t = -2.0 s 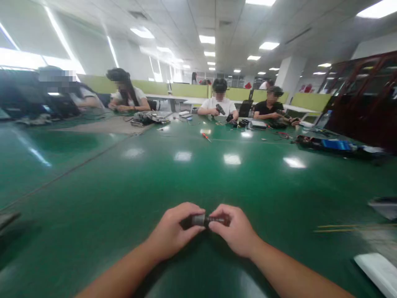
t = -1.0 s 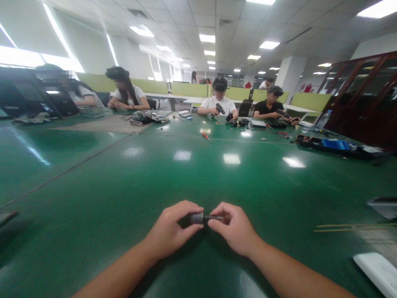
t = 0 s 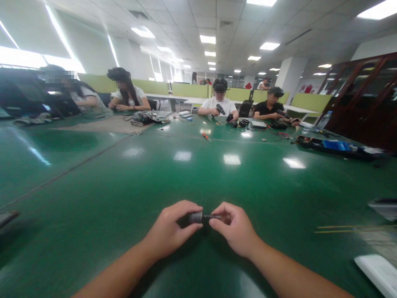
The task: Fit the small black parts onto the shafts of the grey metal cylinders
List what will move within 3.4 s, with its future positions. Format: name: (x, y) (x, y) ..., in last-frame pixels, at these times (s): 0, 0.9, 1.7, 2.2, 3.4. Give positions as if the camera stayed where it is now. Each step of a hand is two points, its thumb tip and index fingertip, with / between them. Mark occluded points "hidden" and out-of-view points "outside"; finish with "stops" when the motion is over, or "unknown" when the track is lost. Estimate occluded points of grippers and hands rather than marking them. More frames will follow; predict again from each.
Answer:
grey metal cylinder with shaft: (196, 218) (194, 216) (193, 213) (192, 212) (191, 211)
left hand: (199, 224)/(202, 213) (198, 221)/(201, 211) (195, 219)/(198, 207) stops

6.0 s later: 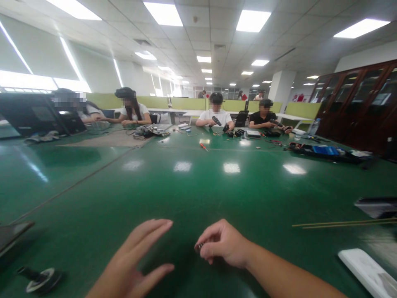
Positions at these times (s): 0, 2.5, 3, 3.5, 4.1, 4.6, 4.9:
small black coil spring: hidden hidden (208, 217) (215, 223) stops
right hand: (197, 255)/(196, 250) (203, 232)/(205, 232) (212, 234)/(212, 211) (210, 233)/(207, 220) (210, 234)/(207, 221) (210, 233)/(207, 222) (209, 228)/(206, 225)

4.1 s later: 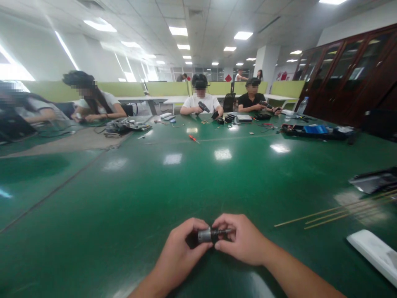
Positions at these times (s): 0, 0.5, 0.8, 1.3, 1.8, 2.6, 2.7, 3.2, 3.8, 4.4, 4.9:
right hand: (218, 248)/(212, 233) (218, 247)/(212, 235) (216, 242)/(212, 239) (217, 241)/(213, 239) (218, 243)/(216, 240) (218, 242)/(217, 238) (218, 242)/(217, 239) (218, 241)/(219, 239) (218, 239)/(219, 237) (220, 237)/(220, 235) (221, 237)/(220, 233)

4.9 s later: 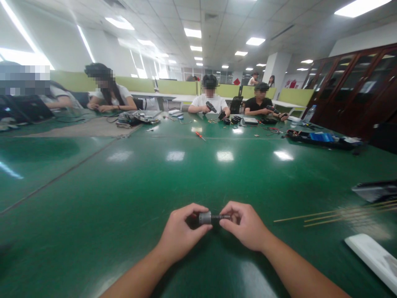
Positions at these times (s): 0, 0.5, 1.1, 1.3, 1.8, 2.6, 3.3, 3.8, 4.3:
grey metal cylinder with shaft: (205, 218) (204, 217) (204, 215) (203, 215) (203, 214) (194, 206) (124, 231) hidden hidden
small black coil spring: (225, 217) (225, 216) (227, 214) (228, 213) (229, 212) (233, 205) (231, 207) (228, 210) (222, 225)
left hand: (209, 225)/(208, 215) (208, 223)/(208, 214) (208, 222)/(206, 212) (209, 221)/(206, 211) (208, 221)/(205, 210) (203, 209)/(197, 200) (151, 230)/(147, 215) unknown
right hand: (222, 223)/(222, 220) (223, 222)/(222, 220) (224, 219)/(224, 217) (225, 219)/(225, 216) (226, 218)/(225, 215) (229, 209)/(230, 206) (228, 211)/(228, 208) (226, 214)/(225, 211) (225, 234)/(218, 226)

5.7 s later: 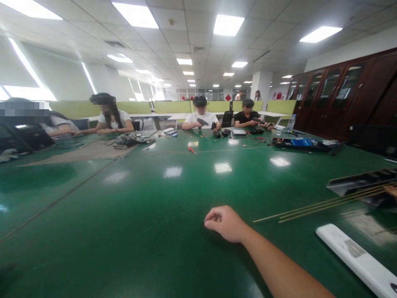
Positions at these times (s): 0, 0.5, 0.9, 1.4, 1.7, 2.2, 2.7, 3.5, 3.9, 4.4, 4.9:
small black coil spring: hidden hidden hidden (207, 213) (211, 219) (212, 221) (212, 220) stops
right hand: (206, 226)/(205, 225) (205, 228)/(204, 226) (205, 227)/(204, 226) (208, 224)/(205, 211) (207, 231)/(205, 219) (206, 230)/(202, 222) (207, 226)/(203, 223) (208, 225)/(205, 222) (208, 225)/(206, 222) stops

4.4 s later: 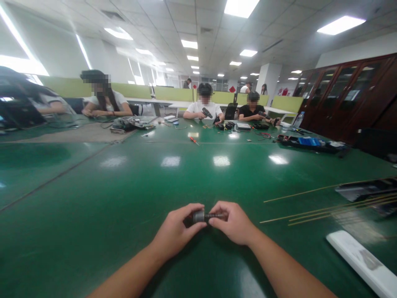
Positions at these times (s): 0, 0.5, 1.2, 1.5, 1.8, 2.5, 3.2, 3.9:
grey metal cylinder with shaft: (198, 216) (198, 216) (197, 213) (196, 213) (196, 212) (194, 210) stops
small black coil spring: (216, 216) (216, 214) (217, 212) (217, 211) (218, 210) (219, 208) (220, 207) (221, 206)
left hand: (202, 223)/(204, 209) (203, 222)/(204, 211) (201, 219)/(202, 208) (201, 218)/(202, 207) (201, 217)/(202, 207) (200, 216)/(200, 206) stops
right hand: (211, 222)/(211, 218) (212, 220)/(212, 218) (213, 217)/(213, 215) (213, 216)/(213, 214) (214, 215)/(214, 213) (215, 213)/(215, 211) stops

